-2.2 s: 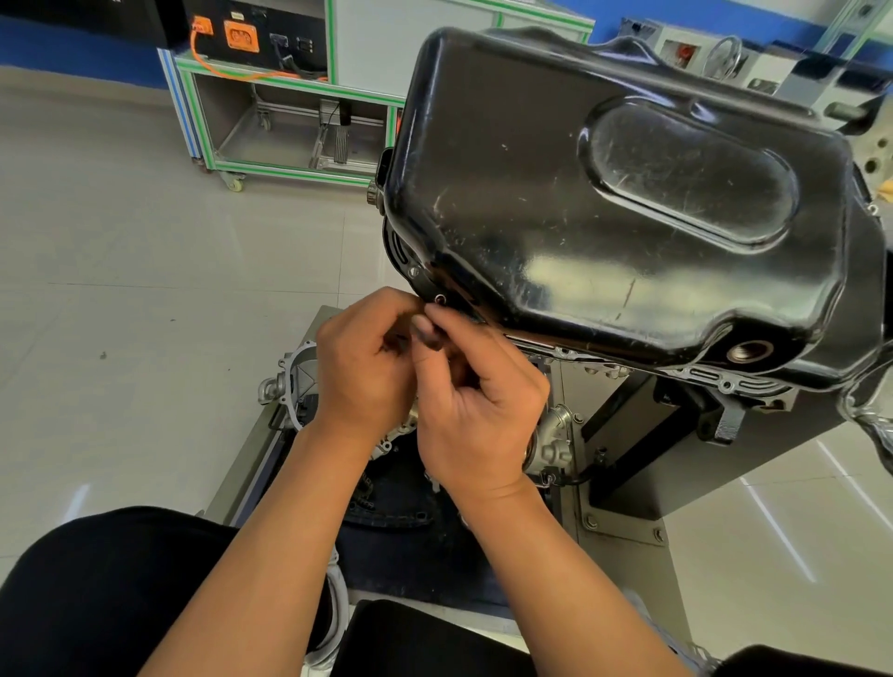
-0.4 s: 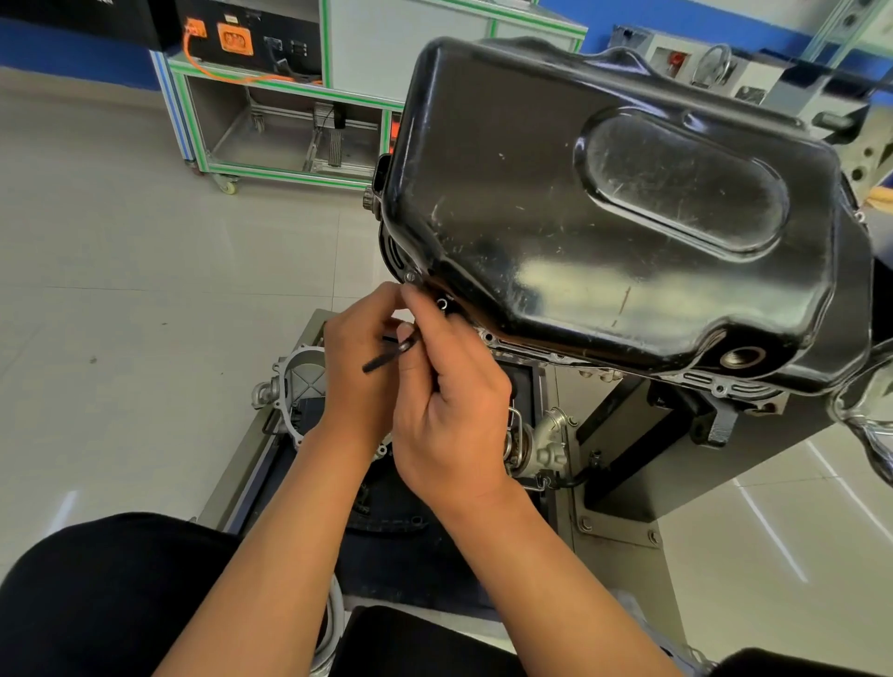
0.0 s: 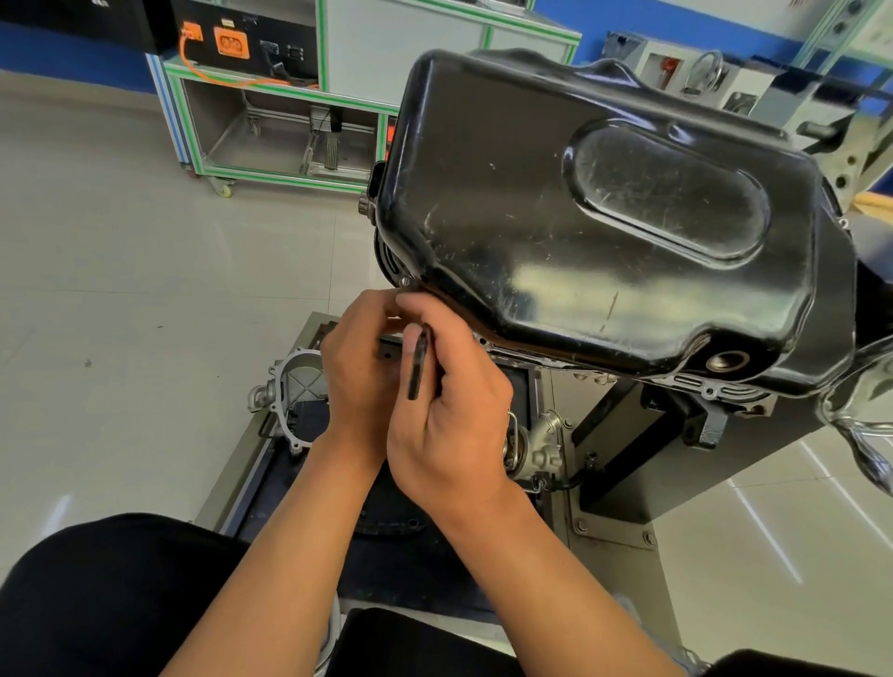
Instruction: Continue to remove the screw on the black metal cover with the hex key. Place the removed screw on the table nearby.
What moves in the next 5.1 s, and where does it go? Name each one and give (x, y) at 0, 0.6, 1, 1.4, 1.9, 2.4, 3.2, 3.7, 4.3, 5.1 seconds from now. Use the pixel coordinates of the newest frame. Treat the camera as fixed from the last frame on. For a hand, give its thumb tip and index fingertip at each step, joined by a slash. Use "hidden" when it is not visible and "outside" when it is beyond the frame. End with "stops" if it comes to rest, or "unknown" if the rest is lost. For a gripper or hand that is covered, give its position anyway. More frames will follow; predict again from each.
black L-shaped hex key: (521, 358) outside outside outside outside outside outside outside outside outside
small silver screw: (496, 330) (690, 404) outside outside outside hidden hidden hidden hidden hidden

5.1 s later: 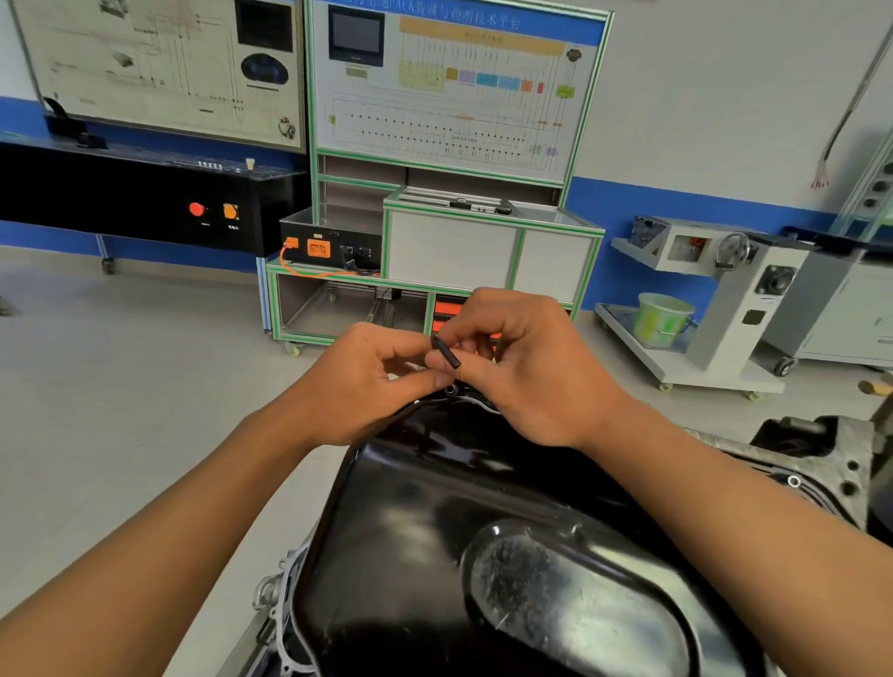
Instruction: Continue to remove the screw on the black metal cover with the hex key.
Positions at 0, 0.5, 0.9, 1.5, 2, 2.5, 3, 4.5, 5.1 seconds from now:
black L-shaped hex key: (444, 352) (421, 354) (429, 345) (434, 348) (435, 338) (432, 342) (445, 339) stops
left hand: (449, 372)/(471, 362) (461, 369)/(453, 374) (455, 367)/(457, 354) (458, 371)/(446, 362) (469, 368)/(459, 354) (465, 380)/(455, 351) (470, 368)/(463, 354) (454, 365)/(474, 345) (468, 364)/(460, 360)
right hand: (432, 361)/(435, 361) (426, 366)/(421, 352) (418, 378)/(414, 342) (424, 368)/(419, 351) (427, 363)/(421, 342) (423, 366)/(426, 347) (427, 359)/(433, 350) (431, 351)/(426, 335) (428, 350)/(428, 336)

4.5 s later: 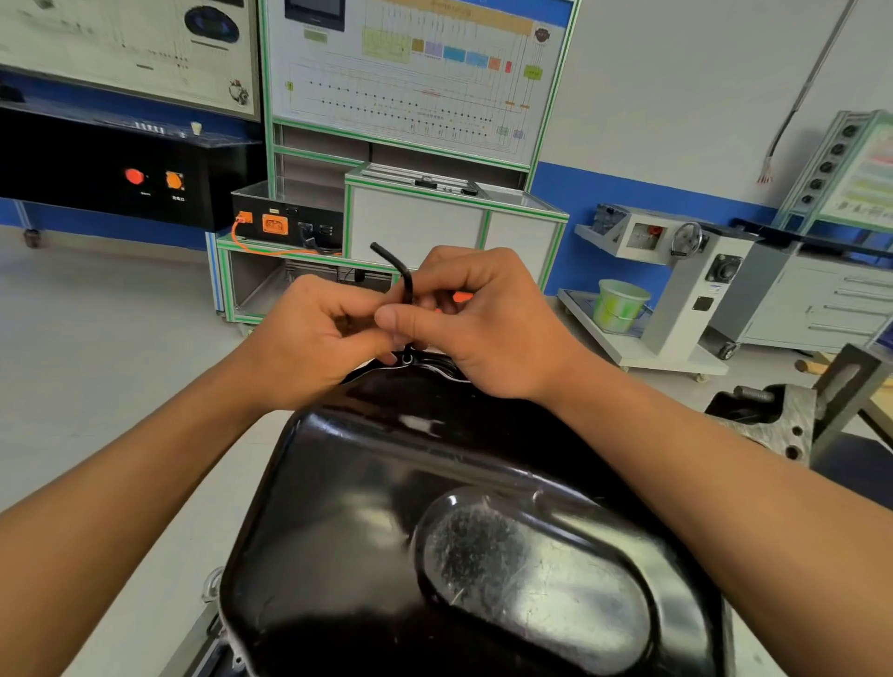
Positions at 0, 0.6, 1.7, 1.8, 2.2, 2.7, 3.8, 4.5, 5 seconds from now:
black L-shaped hex key: (407, 296) (402, 297) (421, 293) (424, 292) (383, 293) (395, 295) (413, 289) (397, 291) (406, 286)
left hand: (412, 333)/(433, 311) (427, 331)/(419, 327) (432, 335)/(450, 312) (418, 326)/(440, 311) (419, 336)/(407, 317) (430, 335)/(425, 333) (431, 335)/(425, 302) (424, 329)/(393, 325) (426, 330)/(389, 324)
right hand: (386, 317)/(381, 299) (383, 315)/(382, 299) (390, 306)/(402, 315) (392, 304)/(393, 308) (385, 314)/(384, 297) (378, 317)/(372, 300) (381, 312)/(402, 318) (378, 311)/(359, 292) (377, 305)/(399, 305)

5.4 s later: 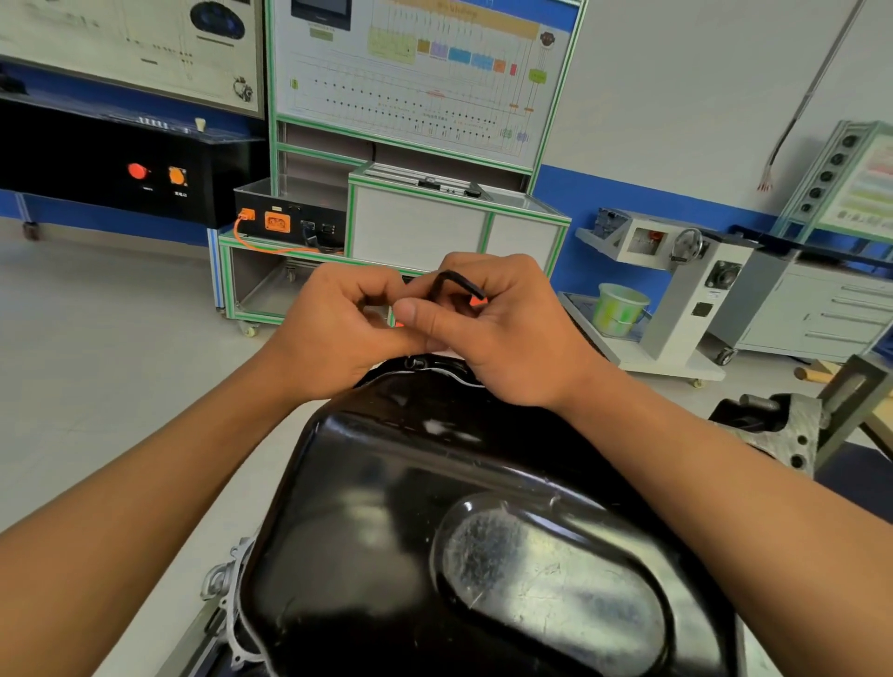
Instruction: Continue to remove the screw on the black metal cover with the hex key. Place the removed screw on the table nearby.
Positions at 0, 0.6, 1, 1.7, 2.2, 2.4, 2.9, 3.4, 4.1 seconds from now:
black L-shaped hex key: (434, 293) (432, 288) (885, 151) hidden hidden hidden outside (602, 322) (522, 313)
small silver screw: (410, 363) (420, 361) (711, 284) hidden hidden outside hidden hidden hidden
left hand: (445, 336)/(425, 323) (427, 353)/(434, 351) (679, 284)/(706, 275) unknown
right hand: (403, 307)/(405, 313) (413, 265)/(406, 280) outside/(874, 144) unknown

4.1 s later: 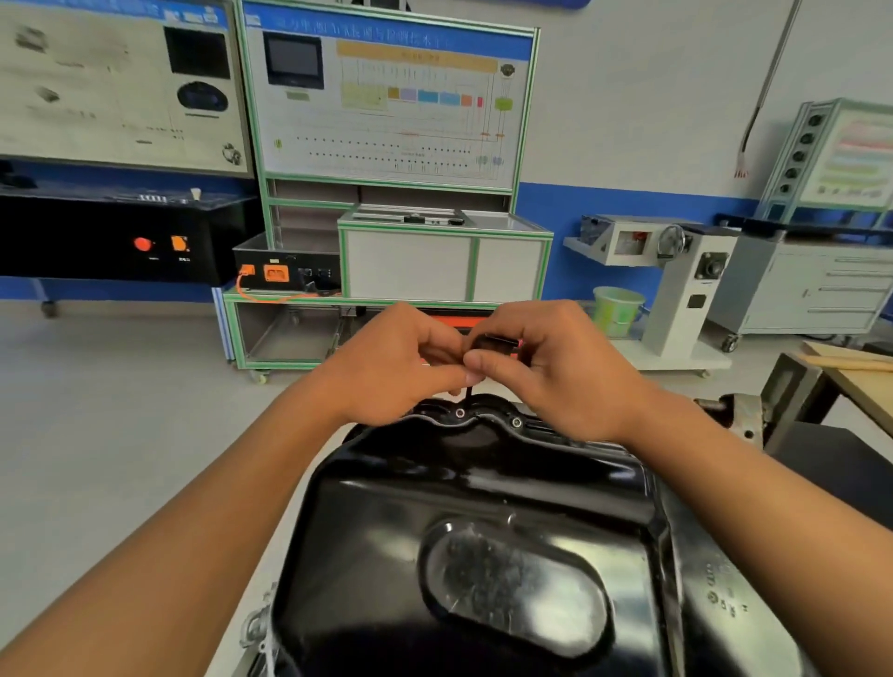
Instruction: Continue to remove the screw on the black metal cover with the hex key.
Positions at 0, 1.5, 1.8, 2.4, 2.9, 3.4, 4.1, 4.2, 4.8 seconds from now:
black L-shaped hex key: (472, 363) (456, 382) (457, 375) (464, 368) (456, 373) (451, 362) (453, 378) (455, 378) (463, 366)
left hand: (479, 376)/(492, 376) (464, 397)/(480, 386) (467, 405)/(474, 402) (471, 392)/(481, 410) (473, 404)/(475, 408) (465, 400)/(473, 403) (429, 394)/(449, 376) (442, 406)/(470, 391) (474, 375)/(479, 374)
right hand: (468, 357)/(468, 363) (458, 369)/(448, 386) (456, 333)/(463, 396) (446, 385)/(453, 365) (448, 383)/(445, 382) (449, 368)/(443, 365) (445, 352)/(454, 373) (445, 355)/(445, 369) (457, 340)/(442, 353)

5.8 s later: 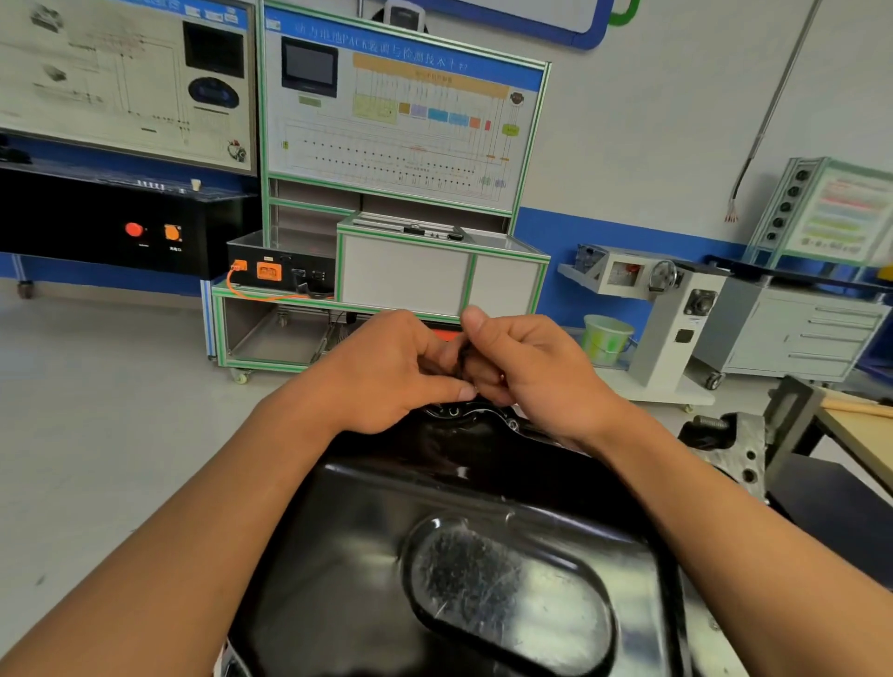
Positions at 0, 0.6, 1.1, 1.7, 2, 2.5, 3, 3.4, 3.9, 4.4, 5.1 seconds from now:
black L-shaped hex key: (462, 362) hidden hidden (455, 340) (465, 368) (467, 360) (466, 360) (460, 357) (453, 354) (451, 351) (447, 348)
left hand: (473, 391)/(477, 398) (460, 386)/(464, 390) (481, 402)/(469, 397) (473, 390)/(473, 381) (468, 373)/(489, 370) (478, 386)/(478, 384) (472, 384)/(474, 398) (478, 380)/(469, 394) (473, 392)/(427, 398) (480, 390)/(465, 384) (472, 388)/(448, 402)
right hand: (466, 307)/(459, 378) (444, 357)/(439, 368) (421, 331)/(472, 389) (451, 351)/(449, 347) (467, 340)/(455, 323) (476, 322)/(466, 301) (462, 305)/(432, 327) (436, 343)/(435, 352) (451, 305)/(438, 340) (425, 342)/(407, 344) (464, 305)/(450, 337)

